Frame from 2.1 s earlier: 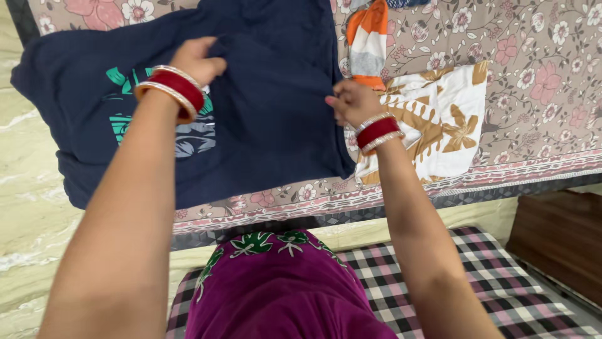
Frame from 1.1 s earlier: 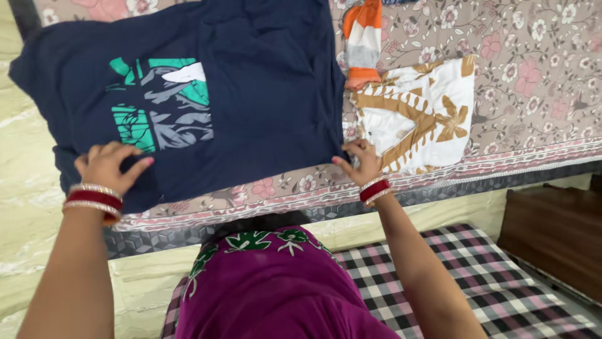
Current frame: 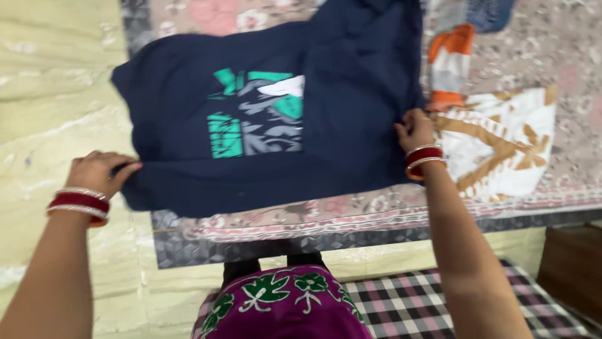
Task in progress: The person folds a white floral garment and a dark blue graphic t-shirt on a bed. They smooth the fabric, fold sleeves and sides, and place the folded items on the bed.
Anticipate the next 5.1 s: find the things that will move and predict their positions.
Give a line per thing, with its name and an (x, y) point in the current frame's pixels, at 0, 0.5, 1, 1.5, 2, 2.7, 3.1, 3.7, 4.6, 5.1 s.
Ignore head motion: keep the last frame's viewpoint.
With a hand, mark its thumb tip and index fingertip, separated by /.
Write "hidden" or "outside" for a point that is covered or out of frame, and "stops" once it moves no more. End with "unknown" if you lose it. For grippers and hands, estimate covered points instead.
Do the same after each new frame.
dark blue graphic t-shirt: (287, 108) (290, 107) (276, 110) (263, 113) (257, 112) (266, 109) (277, 111) (281, 113) (287, 113) (287, 109)
left hand: (140, 170)/(136, 163) (149, 189)/(149, 193) (120, 188)/(109, 174) (83, 194)/(78, 186) (117, 161)/(98, 149) (178, 183)/(179, 170) (233, 191)/(225, 155) (288, 200)/(301, 171) (325, 157)/(313, 144) (312, 147)/(310, 153)
right hand: (397, 125)/(407, 118) (224, 169)/(224, 160) (205, 161)/(205, 148) (295, 167)/(292, 152) (260, 180)/(257, 144) (191, 236)/(191, 190) (365, 177)/(378, 151) (434, 156)/(439, 153) (378, 206)/(371, 200) (425, 188)/(434, 180)

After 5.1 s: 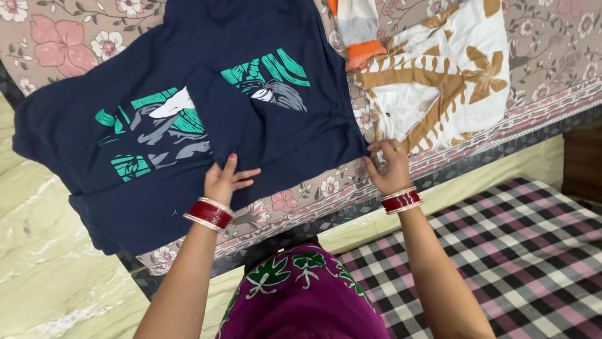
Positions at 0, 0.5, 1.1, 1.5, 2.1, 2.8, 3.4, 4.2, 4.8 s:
left hand: (234, 154)/(238, 159) (230, 158)/(239, 159) (231, 156)/(237, 162) (229, 155)/(230, 167) (236, 171)/(241, 166) (197, 195)/(177, 183) (220, 199)/(183, 174) (179, 163)/(152, 159) (192, 164)/(162, 150)
right hand: (368, 158)/(374, 147) (367, 157)/(377, 145) (361, 168)/(362, 150) (380, 156)/(375, 146) (326, 181)/(318, 166) (287, 188)/(293, 177) (360, 166)/(358, 155) (334, 167)/(335, 142) (291, 167)/(282, 148)

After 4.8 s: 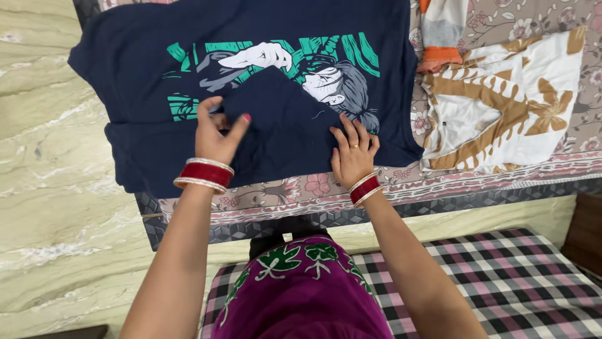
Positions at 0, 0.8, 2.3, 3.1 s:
left hand: (247, 120)/(221, 99) (274, 71)/(263, 80) (287, 151)/(243, 109) (286, 136)/(250, 107)
right hand: (335, 151)/(333, 129) (359, 140)/(364, 130) (287, 124)/(279, 86) outside

